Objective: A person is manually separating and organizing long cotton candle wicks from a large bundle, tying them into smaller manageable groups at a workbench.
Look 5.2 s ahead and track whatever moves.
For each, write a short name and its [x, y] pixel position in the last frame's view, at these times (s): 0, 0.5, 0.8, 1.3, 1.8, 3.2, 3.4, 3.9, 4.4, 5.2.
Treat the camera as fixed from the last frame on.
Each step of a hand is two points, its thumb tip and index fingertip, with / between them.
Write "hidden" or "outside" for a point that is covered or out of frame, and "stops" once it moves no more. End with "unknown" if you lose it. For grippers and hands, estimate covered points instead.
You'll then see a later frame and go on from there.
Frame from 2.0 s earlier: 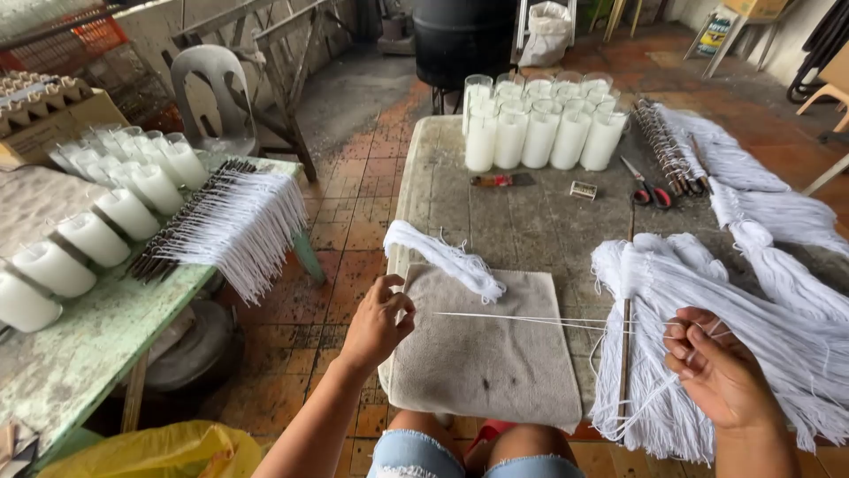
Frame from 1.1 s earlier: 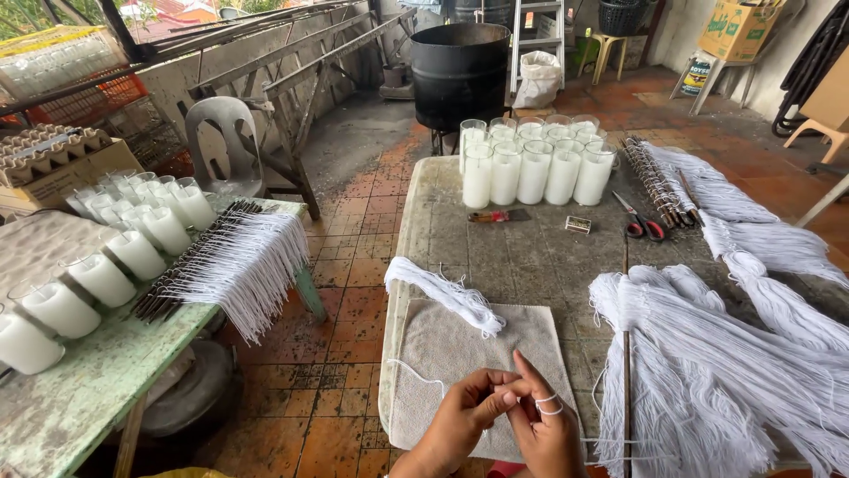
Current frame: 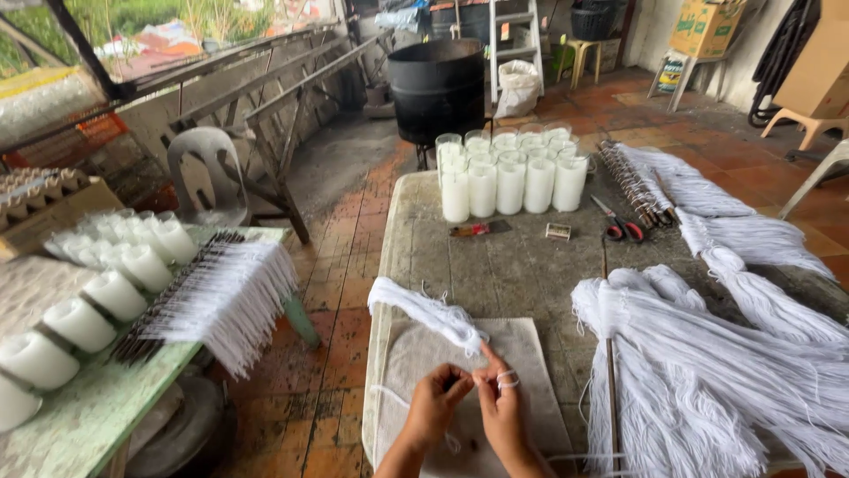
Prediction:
thin bunch of white cotton wick strands: [494, 380] [496, 377] [510, 381] [480, 424] [492, 401] [502, 409] [571, 397] [569, 320] [525, 379] [539, 381]
left hand: [471, 379]/[467, 385] [474, 380]/[471, 384] [470, 373]/[470, 376] [483, 421]/[486, 421] [463, 390]/[462, 382] [489, 407]/[489, 411] [460, 407]/[458, 406] [428, 347]/[427, 347] [459, 310]/[459, 307] [443, 282]/[446, 283]
right hand: [479, 376]/[484, 345] [481, 376]/[486, 347] [491, 373]/[490, 358] [467, 402]/[462, 396] [479, 395]/[476, 399] [468, 436]/[494, 347] [627, 354]/[592, 316] [550, 313]/[542, 287] [450, 378]/[464, 346] [439, 382]/[464, 335]

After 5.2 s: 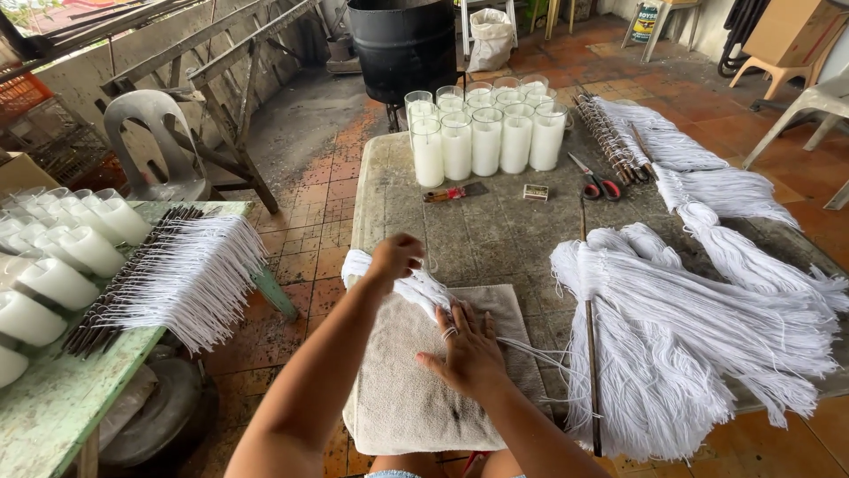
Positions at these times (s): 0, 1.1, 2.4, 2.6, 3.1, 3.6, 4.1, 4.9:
thin bunch of white cotton wick strands: [517, 345] [511, 348] [517, 420] [508, 413] [543, 379] [543, 379] [540, 382] [584, 386]
left hand: [417, 249]/[420, 250] outside [438, 402]/[425, 344] [484, 400]/[489, 386] [377, 355]/[374, 363] [444, 372]/[437, 367] [390, 361]/[388, 361] [373, 360]/[368, 354]
right hand: [417, 353]/[441, 304] [424, 350]/[435, 308] [502, 393]/[493, 389] [501, 381]/[490, 385] [614, 333]/[616, 341] [625, 330]/[623, 341] [630, 336]/[638, 355] [652, 327]/[657, 326]

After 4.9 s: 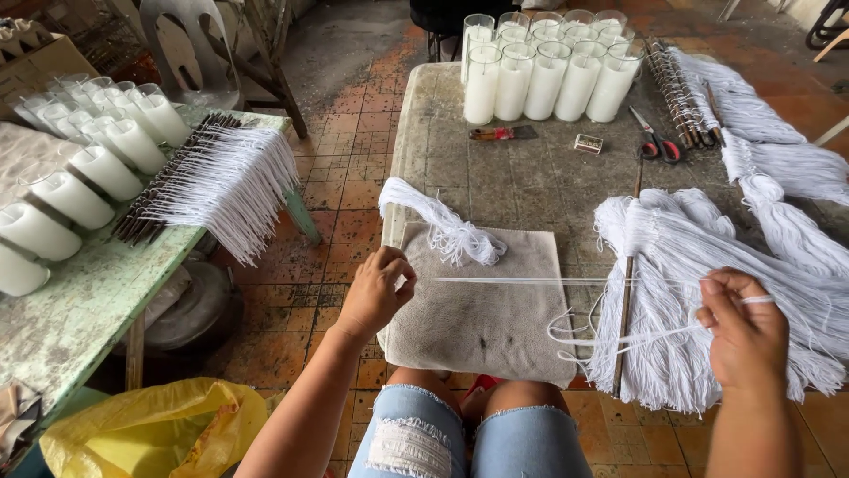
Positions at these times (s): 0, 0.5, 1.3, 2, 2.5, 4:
thin bunch of white cotton wick strands: [624, 332] [551, 310] [516, 327] [535, 318] [524, 325] [580, 288]
left hand: [413, 281]/[409, 275] [512, 307]/[516, 295] [502, 306]/[500, 307] [497, 304]/[495, 309] [500, 303]/[500, 304] [451, 235]/[450, 237]
right hand: [706, 286]/[712, 286] [520, 304]/[517, 298] [512, 313]/[505, 303] [512, 313]/[510, 306] [504, 340]/[490, 288] [476, 279]/[483, 242]

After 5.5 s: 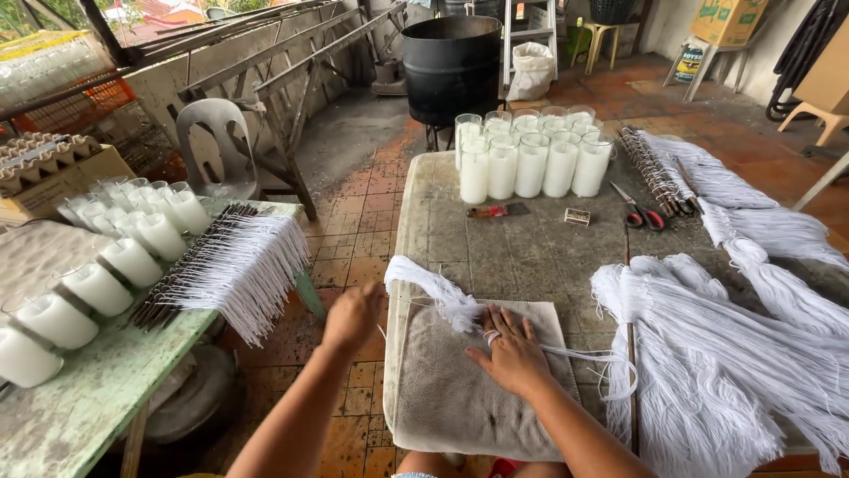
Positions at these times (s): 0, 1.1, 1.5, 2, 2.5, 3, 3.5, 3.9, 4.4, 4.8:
thin bunch of white cotton wick strands: [577, 355] [559, 356] [666, 332] [537, 406] [540, 382] [626, 412] [631, 415] [632, 414] [630, 416] [633, 421]
left hand: [379, 302]/[375, 304] [57, 367]/[61, 371] [202, 320]/[215, 320] [497, 366]/[495, 364] [505, 390]/[511, 382] [476, 358]/[473, 363] [472, 357]/[468, 361] [472, 357]/[468, 360] [471, 356]/[470, 357] [436, 346]/[435, 355]
right hand: [463, 348]/[485, 314] [471, 321]/[463, 300] [687, 298]/[711, 295] [508, 403]/[500, 399] [516, 386]/[512, 384] [650, 353]/[651, 359] [662, 349]/[663, 353] [667, 349]/[667, 352] [666, 349]/[667, 350] [672, 347]/[676, 351]

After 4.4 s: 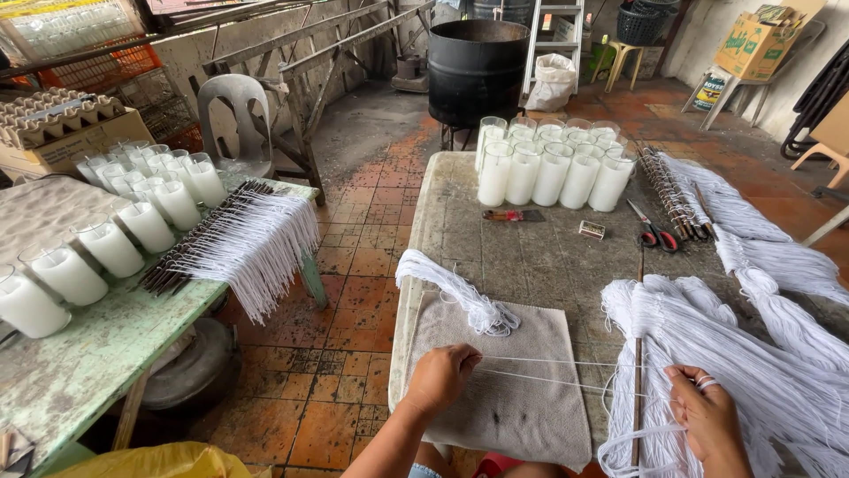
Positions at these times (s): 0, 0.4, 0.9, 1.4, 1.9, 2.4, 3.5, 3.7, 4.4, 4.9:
thin bunch of white cotton wick strands: [630, 432] [633, 437] [630, 436] [635, 439] [635, 439] [705, 425] [521, 451] [524, 443] [544, 425] [547, 419]
left hand: [478, 356]/[476, 357] [444, 343]/[441, 352] [451, 350]/[447, 347] [465, 338]/[459, 337] [464, 365]/[460, 368] [430, 343]/[426, 338] [534, 434]/[538, 432] [526, 409]/[525, 411] [519, 395]/[514, 398] [522, 401]/[520, 398]
right hand: [670, 370]/[671, 371] [677, 368]/[679, 373] [674, 369]/[680, 375] [677, 371]/[682, 377] [682, 368]/[683, 371] [749, 368]/[786, 350] [527, 416]/[512, 411] [525, 411]/[519, 405] [523, 401]/[529, 395] [565, 396]/[555, 404]

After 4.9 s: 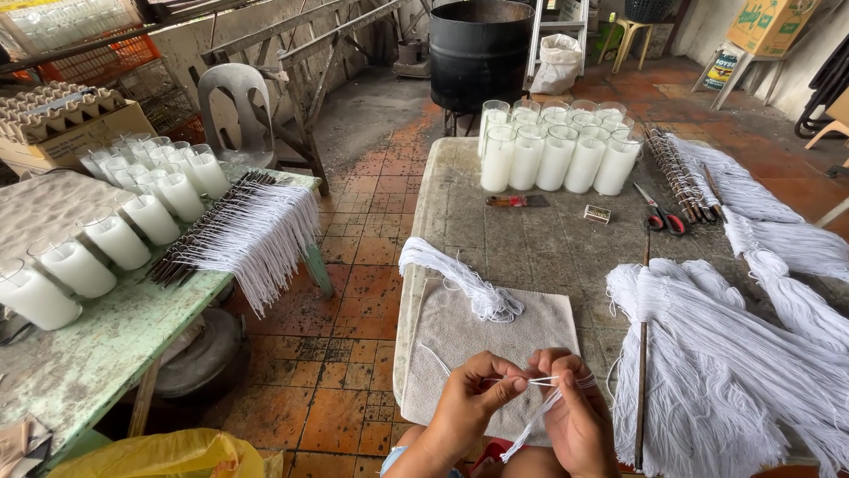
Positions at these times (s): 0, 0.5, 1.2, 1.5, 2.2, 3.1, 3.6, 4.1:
thin bunch of white cotton wick strands: [547, 398] [560, 399] [595, 351] [599, 387] [594, 388] [553, 386] [559, 389] [622, 415]
left hand: [522, 380]/[520, 378] [544, 417]/[545, 420] [454, 296]/[453, 294] [451, 284]/[448, 283] [103, 147]/[124, 141] [395, 221]/[402, 224] [516, 345]/[526, 350] [442, 337]/[440, 346]
right hand: [565, 376]/[555, 384] [538, 388]/[578, 323] [523, 305]/[529, 277] [476, 321]/[472, 296] [462, 329]/[479, 285] [536, 344]/[527, 342] [547, 344]/[535, 341] [667, 344]/[665, 346]

